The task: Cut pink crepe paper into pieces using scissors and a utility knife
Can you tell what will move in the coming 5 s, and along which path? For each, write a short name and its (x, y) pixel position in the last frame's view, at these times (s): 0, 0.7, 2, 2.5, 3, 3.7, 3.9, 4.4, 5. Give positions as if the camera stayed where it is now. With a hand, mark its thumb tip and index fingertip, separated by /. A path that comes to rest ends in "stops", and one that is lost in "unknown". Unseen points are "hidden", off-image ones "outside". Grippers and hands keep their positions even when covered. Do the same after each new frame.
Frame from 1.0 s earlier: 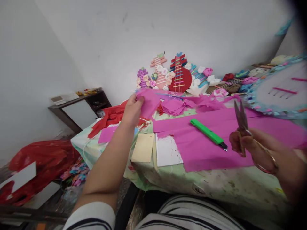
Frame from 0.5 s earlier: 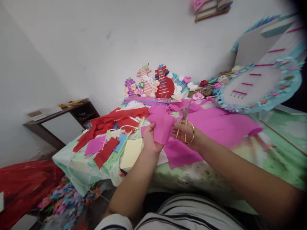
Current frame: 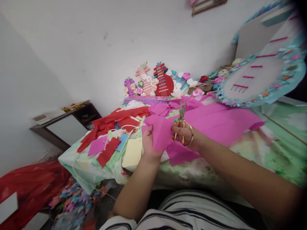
gold-handled scissors: (182, 121) (185, 119) (195, 110) (203, 119) (211, 129) (209, 128) (208, 128) (211, 129) (207, 130)
small pink crepe paper piece: (161, 130) (166, 131) (191, 135) (174, 121) (181, 128) (180, 128) (180, 129) (180, 131) (181, 138)
left hand: (152, 126)/(161, 121) (157, 126)/(152, 113) (190, 127)/(188, 124) (172, 115)/(172, 112) (176, 120)/(176, 118) (176, 120)/(176, 118) (175, 120)/(176, 118) (175, 119)/(175, 118) (178, 123)/(179, 122)
right hand: (171, 128)/(173, 129) (177, 129)/(180, 126) (186, 118)/(189, 117) unknown

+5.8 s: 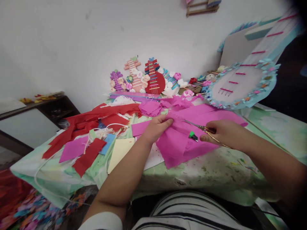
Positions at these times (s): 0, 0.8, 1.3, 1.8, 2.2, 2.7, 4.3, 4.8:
gold-handled scissors: (204, 129) (199, 130) (198, 130) (195, 131) (194, 132) hidden (219, 113) (206, 121)
small pink crepe paper piece: (177, 137) (177, 141) (177, 141) (178, 144) (177, 144) (179, 135) (153, 106) (153, 106)
left hand: (174, 120)/(175, 120) (176, 121)/(178, 122) (175, 120)/(176, 123) (179, 124)/(181, 126) (178, 125)/(179, 127) (173, 120)/(176, 118) (153, 113)/(149, 109) (148, 156)/(143, 144)
right hand: (200, 138)/(211, 137) (192, 136)/(203, 137) (192, 138)/(202, 137) (191, 139)/(199, 137) (189, 138)/(199, 139) unknown

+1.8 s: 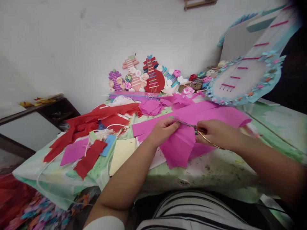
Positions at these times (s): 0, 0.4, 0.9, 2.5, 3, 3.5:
gold-handled scissors: (197, 130) (196, 130) hidden (221, 110) (209, 119) (193, 137)
small pink crepe paper piece: (180, 144) (179, 143) (181, 134) (153, 105) stops
left hand: (180, 123)/(183, 125) (179, 124)/(181, 126) (174, 119)/(177, 117) (154, 112)/(149, 109) (149, 157)/(144, 144) (167, 161)/(158, 141)

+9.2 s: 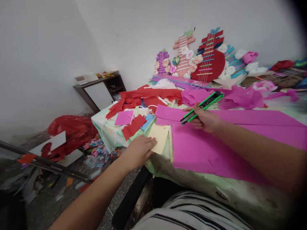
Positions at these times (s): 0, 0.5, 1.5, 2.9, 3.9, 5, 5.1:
green utility knife: (202, 107) (201, 112) (193, 140) (193, 139) (181, 135) (179, 131) (180, 130)
pale yellow card template: (158, 138) (151, 125) (184, 150) (188, 158) (189, 151) (189, 145) (190, 144)
left hand: (153, 150)/(158, 144) (144, 139)/(151, 131) (192, 172)/(198, 166) (179, 163)/(177, 175) (179, 168)/(181, 179) stops
right hand: (190, 105)/(185, 111) (184, 111)/(183, 111) (183, 142)/(179, 128) (188, 135)/(179, 126) (185, 131)/(175, 127) (183, 128)/(176, 124) (183, 127)/(177, 123)

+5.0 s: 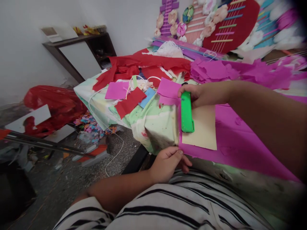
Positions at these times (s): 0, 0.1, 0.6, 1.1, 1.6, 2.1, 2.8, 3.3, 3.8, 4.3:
green utility knife: (187, 111) (188, 110) (188, 110) (185, 112) (182, 113) (180, 114) (179, 114) (184, 92) (189, 111) (194, 130)
left hand: (186, 151)/(186, 161) (187, 151)/(187, 160) (187, 148)/(186, 159) (185, 148)/(187, 159) (185, 148)/(187, 159) (186, 148)/(187, 162) (179, 155)/(180, 150) (190, 156)/(189, 144) (191, 158)/(195, 147) (189, 157)/(194, 145)
right hand: (192, 107)/(185, 102) (193, 106)/(186, 101) (193, 106)/(183, 101) (189, 109)/(181, 103) (185, 109)/(178, 104) (185, 110)/(176, 104) (185, 111)/(175, 104) (191, 91)/(188, 79) unknown

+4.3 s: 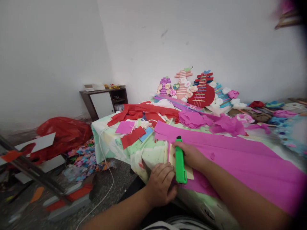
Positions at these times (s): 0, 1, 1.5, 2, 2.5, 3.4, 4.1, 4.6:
green utility knife: (180, 162) (185, 147) (183, 158) (182, 161) (185, 149) (189, 130) stops
left hand: (175, 186)/(177, 173) (175, 187)/(176, 174) (174, 187)/(176, 174) (175, 187)/(177, 173) (188, 180)/(180, 174) (183, 162)/(178, 160) (183, 162)/(178, 157) (183, 163)/(177, 156)
right hand: (178, 154)/(171, 150) (190, 145)/(189, 139) (182, 148)/(179, 144) (181, 152)/(178, 148) unknown

